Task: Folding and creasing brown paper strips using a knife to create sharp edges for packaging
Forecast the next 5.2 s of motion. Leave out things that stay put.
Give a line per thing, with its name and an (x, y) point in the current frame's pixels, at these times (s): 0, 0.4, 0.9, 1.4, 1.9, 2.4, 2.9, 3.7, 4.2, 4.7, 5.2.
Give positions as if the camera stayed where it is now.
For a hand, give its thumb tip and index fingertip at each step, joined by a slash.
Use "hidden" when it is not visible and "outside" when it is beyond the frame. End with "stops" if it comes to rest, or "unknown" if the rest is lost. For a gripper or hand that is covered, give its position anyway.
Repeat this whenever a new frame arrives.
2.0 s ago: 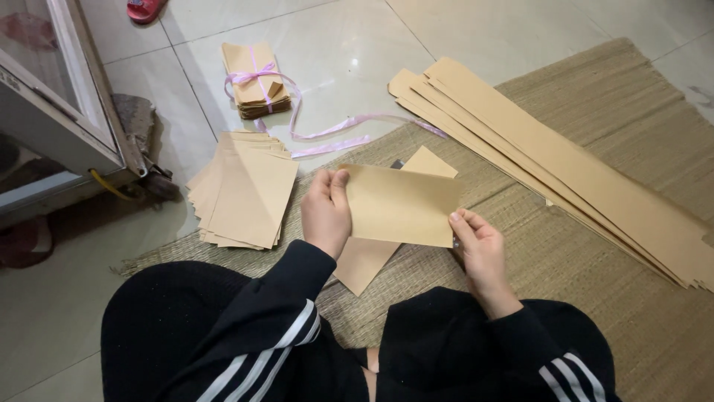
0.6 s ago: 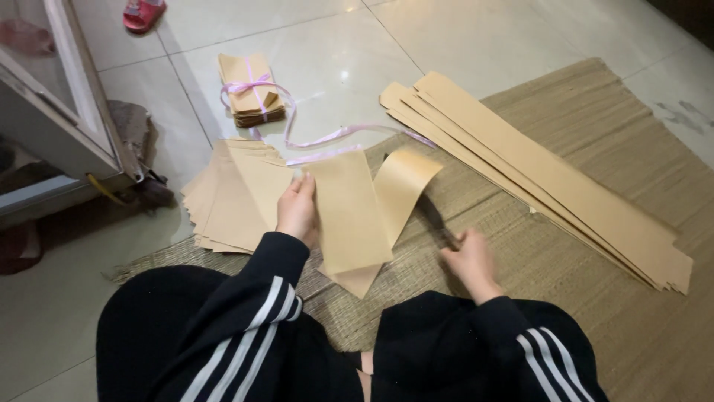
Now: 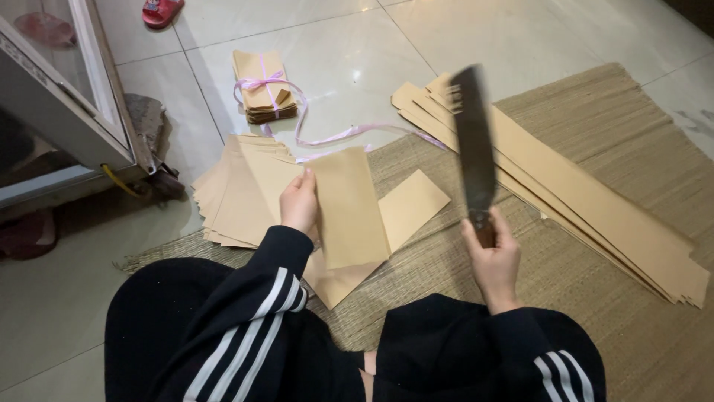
knife with wooden handle: (475, 156) (410, 189) (415, 221) (422, 219) (425, 215) (463, 184) (479, 205) (521, 206) stops
folded brown paper sheet: (348, 208) (334, 193) (357, 210) (356, 220) (368, 207) (379, 231) (284, 190) stops
short brown paper strip: (396, 221) (396, 221) (396, 221) (396, 221) (396, 221) (396, 221) (396, 221) (419, 224) (451, 239) (490, 203) (438, 229)
left hand: (312, 169)/(319, 171) (288, 164)/(297, 164) (350, 177)/(346, 177) (359, 192)/(348, 192) (350, 198)/(347, 210) (364, 225)/(355, 235) (262, 178)/(240, 167) (378, 236)/(371, 230) (387, 239)/(384, 237) (375, 191)/(384, 220) (408, 202)/(414, 201)
right hand: (462, 225)/(482, 210) (435, 248)/(448, 220) (430, 259)/(438, 228) (432, 253)/(437, 225) (431, 251)/(442, 225) (465, 220)/(471, 220) (478, 241)/(490, 244) (424, 235)/(420, 243) (451, 219)/(442, 236) (468, 222)/(434, 251) (414, 252)/(404, 275)

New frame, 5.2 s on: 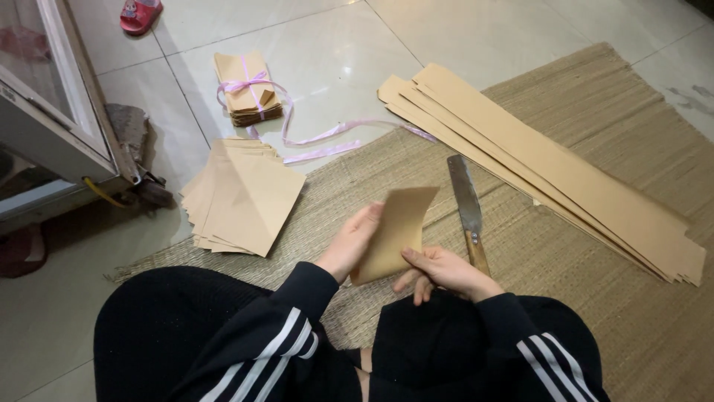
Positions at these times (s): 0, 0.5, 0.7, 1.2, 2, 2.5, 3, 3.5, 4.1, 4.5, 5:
knife with wooden handle: (469, 212) (469, 212) (469, 212) (469, 212) (469, 212) (469, 212) (469, 212) (469, 212) (457, 215) (396, 171) (386, 185)
short brown paper strip: (396, 234) (397, 231) (391, 228) (407, 248) (404, 210) (396, 212) (394, 215) (405, 196) (356, 218) (332, 205) (331, 201)
left hand: (389, 201)/(398, 199) (403, 223)/(400, 223) (393, 221)/(389, 227) (408, 245)/(404, 251) (352, 193)/(354, 202) (337, 184)/(346, 182) (330, 180)/(333, 202) (374, 199)/(369, 196) (324, 176)/(331, 177) (288, 178)/(301, 180) (280, 176)/(295, 179)
right hand: (402, 249)/(394, 272) (401, 259)/(407, 285) (442, 223)/(443, 222) (424, 221)/(424, 209) (454, 210)/(454, 204) (450, 212)/(449, 206) (446, 214)/(444, 207) (460, 215)/(457, 212) (443, 255)/(466, 254) (451, 220)/(465, 197) (438, 229)/(450, 204)

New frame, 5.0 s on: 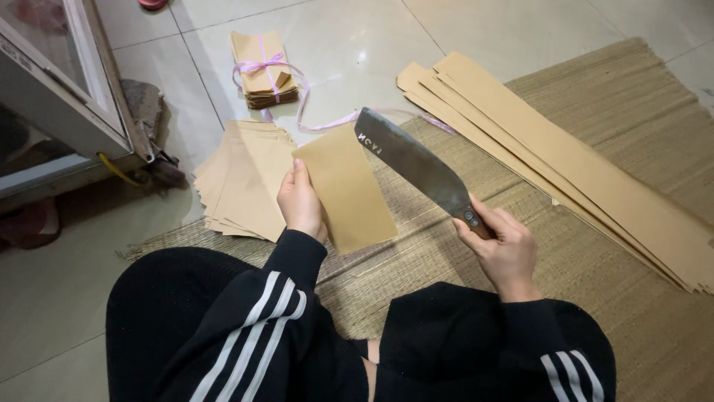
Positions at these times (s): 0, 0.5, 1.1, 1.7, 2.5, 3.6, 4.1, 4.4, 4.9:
knife with wooden handle: (422, 170) (427, 206) (423, 208) (413, 215) (440, 189) (467, 219) stops
short brown paper strip: (348, 188) (367, 207) (368, 206) (366, 210) (267, 178) hidden hidden hidden hidden
long brown paper strip: hidden hidden hidden hidden hidden hidden (559, 167) (553, 157) (518, 143)
left hand: (297, 160)/(311, 163) (349, 163)/(350, 167) (345, 176)/(347, 185) (343, 182)/(344, 191) (236, 138)/(228, 137) (265, 136)/(245, 123) (322, 203)/(325, 199) unknown
right hand: (456, 222)/(470, 197) (445, 235)/(453, 206) (437, 236)/(446, 213) (431, 236)/(439, 219) (439, 229)/(453, 218) (409, 181)/(408, 185) (578, 205)/(584, 196) (579, 197)/(577, 200) (520, 171)/(517, 178)

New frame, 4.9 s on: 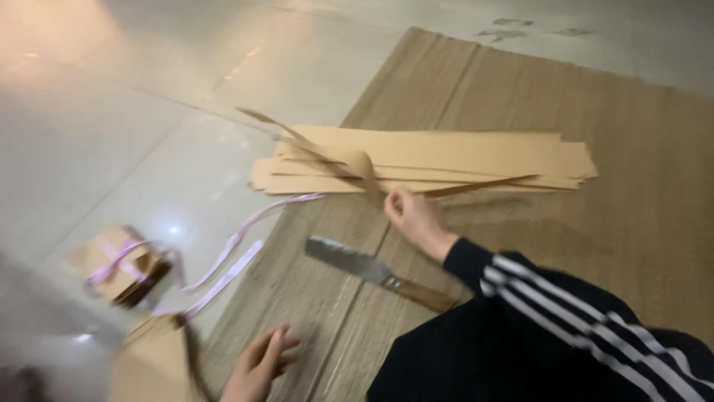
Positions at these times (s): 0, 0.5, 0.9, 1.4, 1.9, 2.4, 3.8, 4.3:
long brown paper strip: (374, 179) (331, 270) (336, 325) (327, 345) (333, 354) (341, 360) (348, 364) (346, 364)
left hand: (276, 335)/(286, 326) (279, 345)/(282, 339) (306, 397)/(316, 373) (297, 338)/(305, 330) (306, 340)/(277, 304) (318, 339)/(314, 331) (323, 345)/(323, 355) (320, 344)/(318, 335)
right hand: (389, 202)/(393, 208) (335, 376)/(322, 342) (378, 253)/(369, 257) (344, 316)/(350, 307) (340, 298)/(343, 284) (359, 270)/(357, 273) (369, 261)/(366, 264) (367, 263)/(363, 263)

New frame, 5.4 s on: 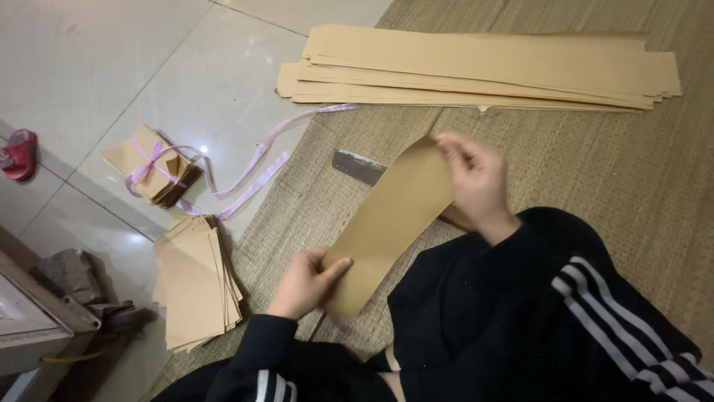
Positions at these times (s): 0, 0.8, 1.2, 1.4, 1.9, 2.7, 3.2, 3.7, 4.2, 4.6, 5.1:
knife with wooden handle: (363, 169) (363, 169) (363, 169) (363, 169) (363, 169) (388, 183) (326, 174) (319, 176) (319, 176) (325, 202) (331, 207)
long brown paper strip: (385, 226) (353, 189) (346, 190) (342, 191) (334, 192) (279, 240) (279, 239) (281, 241) (282, 240) (288, 240) (301, 244)
left hand: (357, 262)/(352, 267) (232, 228)/(240, 235) (216, 225)/(228, 228) (215, 222)/(221, 225) (201, 226)/(205, 220) (229, 211)/(244, 210) (231, 215)/(245, 218) (235, 218)/(248, 219) (236, 217)/(248, 219) (243, 215)/(254, 220) (278, 216)/(284, 228)
right hand: (442, 141)/(435, 138) (472, 111)/(467, 107) (466, 116)/(462, 113) (461, 119)/(457, 115) (454, 126)/(452, 120) (420, 214)/(428, 197) (382, 198)/(387, 176) (382, 199)/(386, 179) (381, 200)/(387, 180) (375, 216)/(377, 194) (377, 217)/(372, 193)

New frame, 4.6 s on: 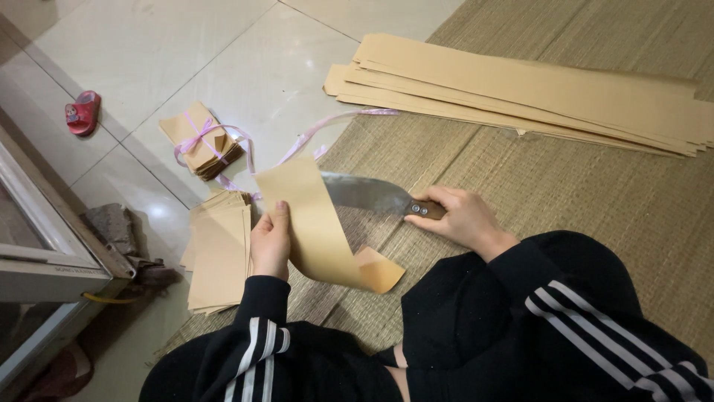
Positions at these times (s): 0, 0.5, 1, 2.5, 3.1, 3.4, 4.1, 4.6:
knife with wooden handle: (377, 195) (385, 200) (386, 200) (423, 179) stops
long brown paper strip: (318, 232) (331, 238) (334, 240) (359, 240) (352, 207) (352, 204) (386, 246) (388, 239)
left hand: (281, 201)/(289, 208) (314, 207)/(317, 220) (323, 210)/(326, 230) (333, 207)/(326, 220) (299, 184)/(341, 193) (335, 206)/(348, 209) (380, 254)/(373, 263) (376, 259)/(370, 256)
right hand: (409, 221)/(414, 200) (411, 222)/(410, 198) (410, 221)/(411, 201) (404, 211)/(399, 214) (397, 223)/(394, 234) (391, 229)/(391, 240) (397, 218)/(401, 191) (401, 206)/(408, 197)

